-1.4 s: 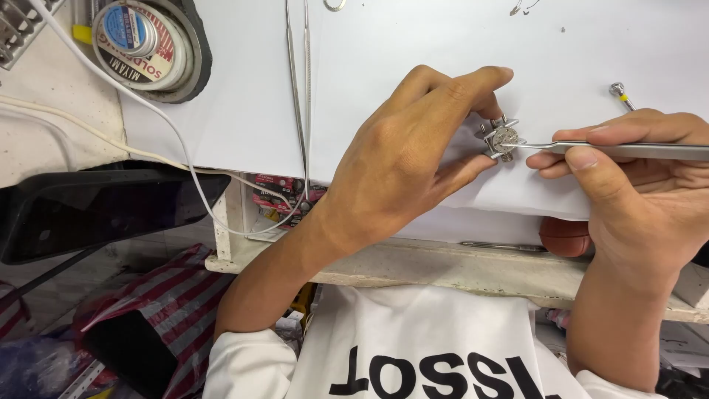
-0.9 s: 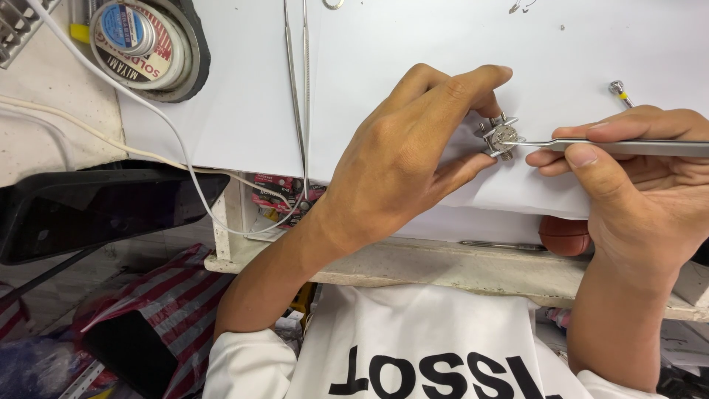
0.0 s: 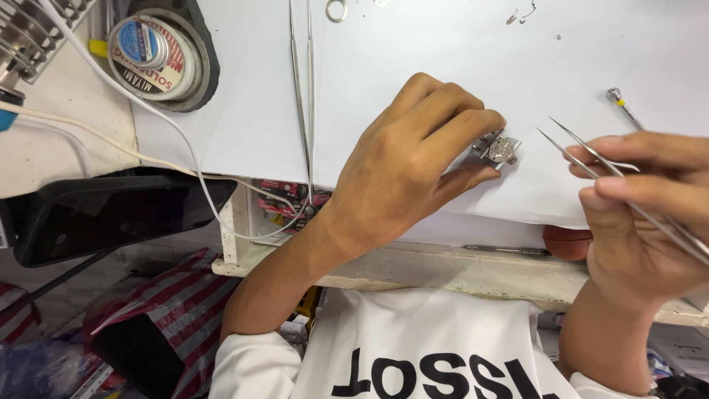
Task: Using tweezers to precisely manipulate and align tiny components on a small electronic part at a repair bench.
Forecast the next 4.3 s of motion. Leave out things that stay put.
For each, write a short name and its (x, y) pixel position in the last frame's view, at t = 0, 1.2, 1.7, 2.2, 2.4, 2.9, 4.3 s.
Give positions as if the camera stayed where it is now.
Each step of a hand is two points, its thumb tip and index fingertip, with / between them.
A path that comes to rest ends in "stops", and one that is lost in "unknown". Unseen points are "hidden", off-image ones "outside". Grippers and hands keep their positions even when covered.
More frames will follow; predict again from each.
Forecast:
steel tweezers: (636, 194) (619, 193) (620, 191) (619, 190) (620, 191) (620, 191) (635, 170)
left hand: (505, 161)/(492, 130) (497, 155)/(493, 128) (498, 156)/(492, 129) (496, 157)/(493, 128) (495, 158)/(492, 129) (495, 155)/(491, 129) (491, 153)/(497, 129)
right hand: (597, 184)/(612, 185) (560, 174)/(600, 173) (562, 174)/(599, 170) (562, 174)/(602, 171) (560, 175)/(604, 170) (561, 172)/(602, 171) (590, 169)/(609, 156)

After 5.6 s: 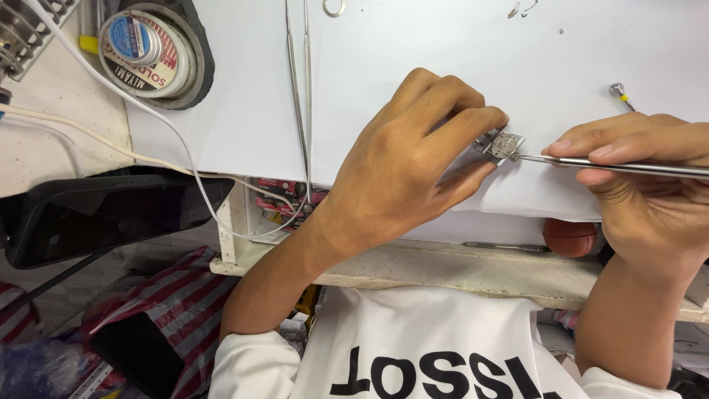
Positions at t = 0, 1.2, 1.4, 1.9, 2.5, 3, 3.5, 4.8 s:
steel tweezers: (634, 167) (637, 153) stops
left hand: (495, 147)/(499, 124) (469, 152)/(498, 56) (493, 152)/(494, 54) (482, 144)/(501, 61) (482, 142)/(496, 60) (483, 142)/(496, 61) (483, 143)/(499, 68) (489, 144)/(505, 82)
right hand: (587, 163)/(601, 155) (612, 154)/(623, 147) (603, 148)/(615, 142) (614, 148)/(627, 142) (610, 150)/(619, 143) (601, 148)/(611, 138) (602, 146)/(611, 137) (606, 147)/(618, 138)

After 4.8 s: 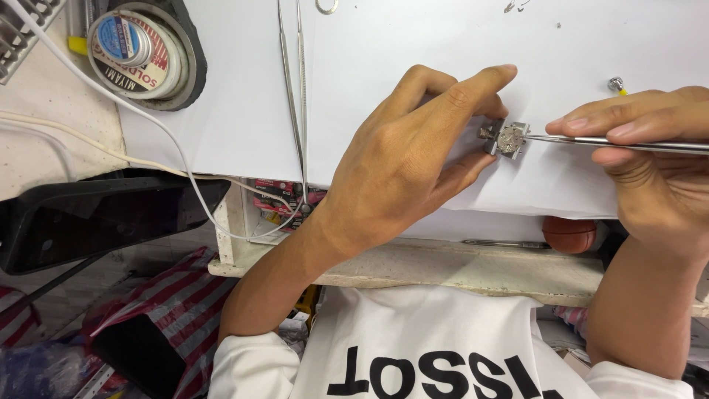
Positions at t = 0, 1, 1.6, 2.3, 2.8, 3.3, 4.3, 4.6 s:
steel tweezers: (636, 145) (638, 166) (625, 170) (627, 170) (634, 168) (636, 170) (636, 167) (646, 163)
small metal holder with watch movement: (507, 139) (516, 137) (516, 133) (520, 129) (524, 128) stops
left hand: (487, 141)/(502, 78) (516, 148)/(493, 140) (501, 119)/(504, 137) (503, 119)/(504, 137) (512, 124)/(512, 135) stops
right hand: (605, 143)/(617, 133) (607, 153)/(633, 155) (592, 152)/(603, 160) (585, 141)/(592, 169) (575, 151)/(585, 165) (566, 143)/(585, 162) (568, 145)/(593, 157) (579, 151)/(602, 147)

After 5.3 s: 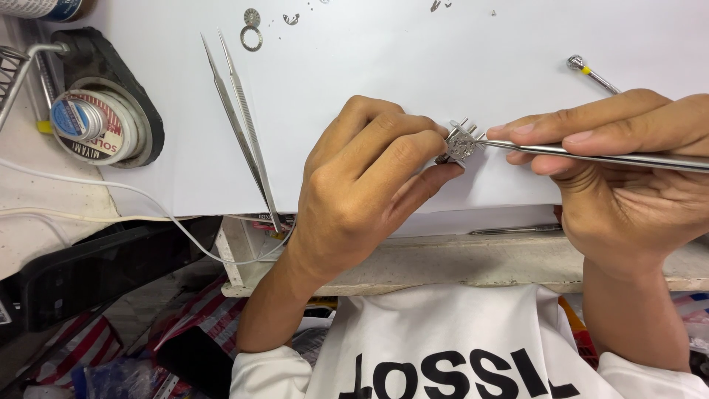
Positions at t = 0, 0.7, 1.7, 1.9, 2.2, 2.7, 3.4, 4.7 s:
steel tweezers: (607, 156) (630, 133) (693, 151) outside outside outside outside (527, 257)
small metal holder with watch movement: (461, 142) (454, 150) (450, 155) (448, 155) (450, 158) (454, 147) (452, 146) (440, 159)
left hand: (458, 147)/(435, 148) (463, 168)/(430, 141) (447, 161)/(420, 165) (443, 162)/(419, 166) (446, 166)/(420, 163) (436, 157)/(430, 137) (429, 156)/(428, 136) (454, 184)/(420, 144)
right hand: (540, 148)/(560, 147) (610, 131)/(639, 121) (572, 112)/(620, 100) (616, 21)/(656, 5) outside outside outside (506, 204)/(498, 220)

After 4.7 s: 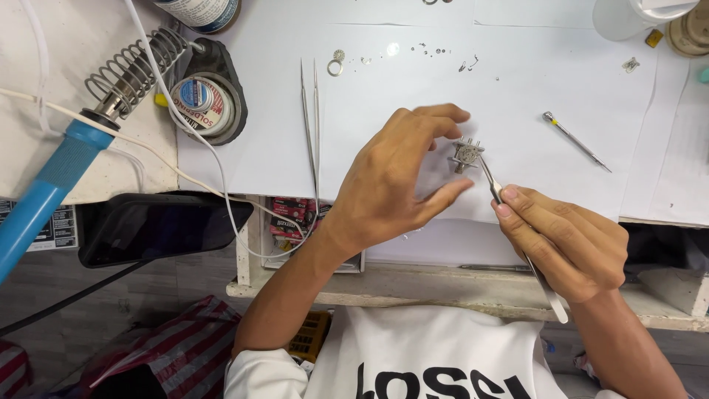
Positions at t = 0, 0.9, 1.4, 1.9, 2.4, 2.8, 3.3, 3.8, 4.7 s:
steel tweezers: (523, 238) (512, 242) (543, 238) (587, 199) (586, 207) stops
left hand: (472, 178)/(455, 140) (472, 169)/(450, 149) (474, 172)/(451, 149) (472, 167)/(449, 149) (473, 168)/(451, 150) stops
right hand: (508, 198)/(502, 209) (503, 198)/(492, 207) (500, 199)/(517, 204) (520, 175)/(542, 166) (518, 175)/(543, 168) (510, 176)/(535, 171) stops

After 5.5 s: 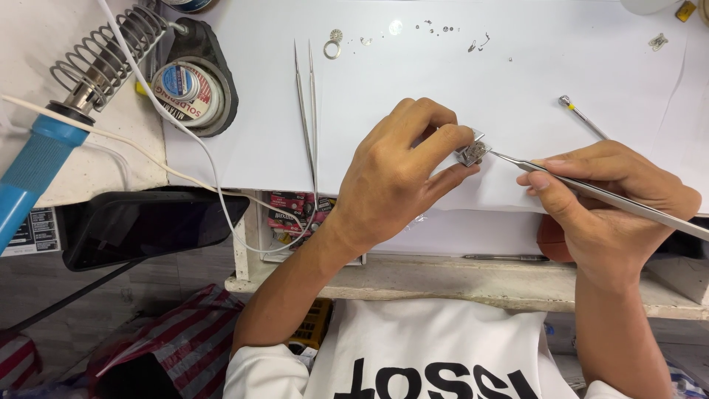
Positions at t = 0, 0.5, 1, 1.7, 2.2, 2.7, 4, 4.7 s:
steel tweezers: (603, 195) (599, 204) (598, 204) (595, 213) (574, 224) (586, 222) (584, 224) (589, 216)
right hand: (529, 166)/(553, 163) (523, 168)/(550, 166) (523, 171)/(551, 169) (522, 170)/(542, 176) (517, 182)/(535, 193) (522, 177)/(548, 187) (519, 178)/(543, 186) (521, 173)/(545, 173)

